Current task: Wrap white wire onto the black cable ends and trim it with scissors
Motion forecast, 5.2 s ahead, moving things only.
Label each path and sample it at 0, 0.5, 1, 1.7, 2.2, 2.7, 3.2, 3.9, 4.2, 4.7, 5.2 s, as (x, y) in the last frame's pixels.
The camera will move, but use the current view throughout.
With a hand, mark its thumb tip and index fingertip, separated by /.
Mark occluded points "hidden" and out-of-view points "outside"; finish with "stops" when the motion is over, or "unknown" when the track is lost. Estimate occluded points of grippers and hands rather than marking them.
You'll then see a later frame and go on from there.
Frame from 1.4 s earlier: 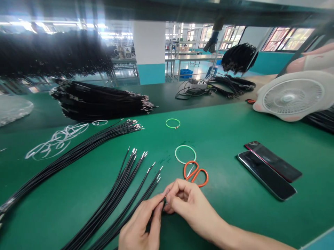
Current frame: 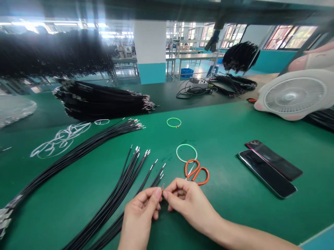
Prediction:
black cable with metal tip: (160, 197) (158, 192) (159, 193) (169, 204) (171, 207) (172, 210) (175, 213) stops
white and copper wire strip: hidden (169, 209) (169, 209) (169, 197) (166, 200) (168, 206) (165, 201) (162, 192) (163, 192) (166, 193) (168, 192)
left hand: (161, 188)/(162, 189) (159, 190)/(160, 189) (160, 188)/(160, 198) (162, 207)/(168, 203) (162, 209)/(171, 207) (163, 212)/(173, 212) (162, 215)/(173, 214) (164, 217)/(176, 214) (164, 216)/(176, 212) (170, 214)/(177, 209) (169, 213)/(175, 215)
right hand: (162, 192)/(166, 196) (161, 192)/(165, 197) (161, 191)/(165, 198) (178, 182)/(183, 201) (176, 193)/(184, 218) (169, 195)/(180, 213) (175, 180)/(177, 216) (172, 199)/(170, 198) (173, 202)/(170, 194) stops

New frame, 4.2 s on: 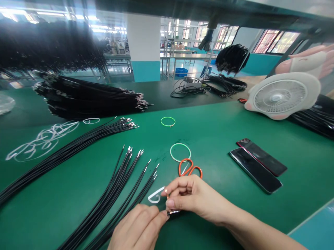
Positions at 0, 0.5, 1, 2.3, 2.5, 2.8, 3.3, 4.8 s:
orange-handled scissors: (188, 170) (188, 170) (188, 170) (185, 176) (191, 181) (192, 184) (191, 202) hidden
black cable with metal tip: (169, 212) (169, 212) (169, 213) (162, 204) (163, 204) (164, 204) (164, 207) (167, 215)
white and copper wire strip: (156, 194) (160, 195) (161, 194) (166, 187) (162, 184) (162, 187) (162, 188) (161, 171)
left hand: (157, 219)/(169, 214) (163, 216)/(171, 211) (163, 216)/(169, 217) (164, 199)/(167, 201) (166, 201)/(168, 200) (166, 201)/(168, 201) (168, 202)/(170, 201) (168, 212)/(170, 213)
right hand: (167, 205)/(164, 196) (165, 202)/(163, 196) (165, 204)/(163, 198) (196, 172)/(184, 172) (196, 174)/(186, 174) (199, 179)/(188, 179) (183, 205)/(189, 195) (176, 196)/(181, 203)

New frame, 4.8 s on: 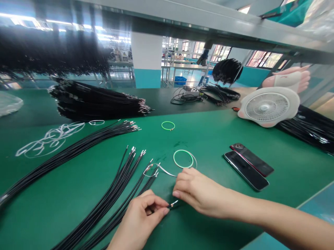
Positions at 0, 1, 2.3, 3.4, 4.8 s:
black cable with metal tip: (168, 207) (159, 220) (162, 215) stops
white and copper wire strip: (162, 169) (157, 166) (146, 185) (141, 184) (142, 177)
left hand: (168, 206)/(170, 208) (174, 226)/(178, 217) (137, 178)/(140, 178) (130, 187)/(135, 175) (156, 184)/(154, 183)
right hand: (176, 191)/(180, 198) (167, 175)/(165, 175) (157, 181)/(155, 183) (162, 182)/(154, 157) (162, 181)/(157, 184)

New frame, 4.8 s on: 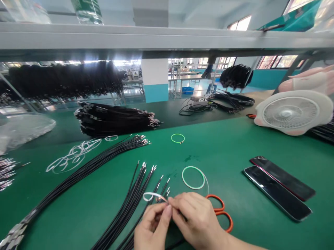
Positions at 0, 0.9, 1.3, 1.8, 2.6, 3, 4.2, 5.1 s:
white and copper wire strip: (154, 195) (157, 192) (167, 192) (167, 191) (162, 194) (163, 195) (159, 199) (171, 199)
left hand: (169, 205)/(166, 203) (172, 210)/(174, 213) (180, 217)/(182, 218) (181, 217)/(183, 220) (164, 204)/(164, 202) (159, 200)/(159, 200) (151, 193)/(159, 185) (169, 205)/(172, 197)
right hand: (174, 201)/(169, 204) (165, 207)/(163, 211) (169, 195)/(166, 199) (174, 185)/(167, 192) (165, 205)/(168, 215) (165, 207)/(169, 216) unknown

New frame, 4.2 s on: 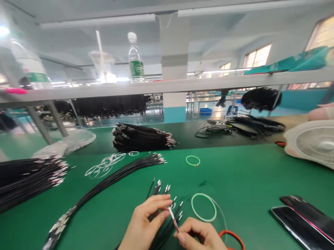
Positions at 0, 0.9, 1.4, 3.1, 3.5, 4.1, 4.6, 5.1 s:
black cable with metal tip: hidden hidden hidden (177, 233) (176, 234) (177, 235) (175, 237) (181, 225)
white and copper wire strip: (172, 217) (184, 221) (182, 231) (201, 243) outside outside stops
left hand: (165, 209)/(173, 202) (182, 228)/(185, 221) (178, 214)/(181, 220) (180, 232)/(179, 238) (181, 234)/(181, 228) (181, 235)/(185, 228) (181, 235)/(187, 222) (182, 222)/(180, 221)

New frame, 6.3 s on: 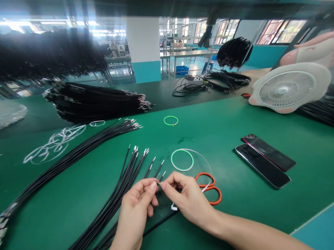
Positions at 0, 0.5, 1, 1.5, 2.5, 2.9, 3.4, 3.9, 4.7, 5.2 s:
orange-handled scissors: (208, 188) (208, 188) (208, 188) (208, 188) (208, 188) (208, 188) (206, 196) (198, 194) (195, 194) (194, 193)
black cable with metal tip: (157, 185) (158, 185) (157, 185) (155, 187) (166, 198) (168, 198) (169, 197) (174, 202) stops
white and copper wire strip: (174, 206) (173, 205) (174, 205) (175, 205) (159, 184) (159, 188) (167, 186) (173, 185) stops
left hand: (156, 179)/(155, 179) (158, 180)/(158, 181) (159, 179)/(160, 189) (157, 181)/(158, 193) (171, 198)/(169, 196) (173, 194)/(171, 204) (173, 194)/(173, 197) (181, 198)/(178, 203) stops
right hand: (161, 182)/(165, 191) (161, 182)/(166, 191) (162, 182)/(165, 191) (161, 182)/(163, 191) (168, 191)/(175, 196) (167, 191)/(175, 198) (213, 194)/(195, 187) (197, 199)/(199, 196) (192, 200)/(197, 200) (192, 198)/(197, 197)

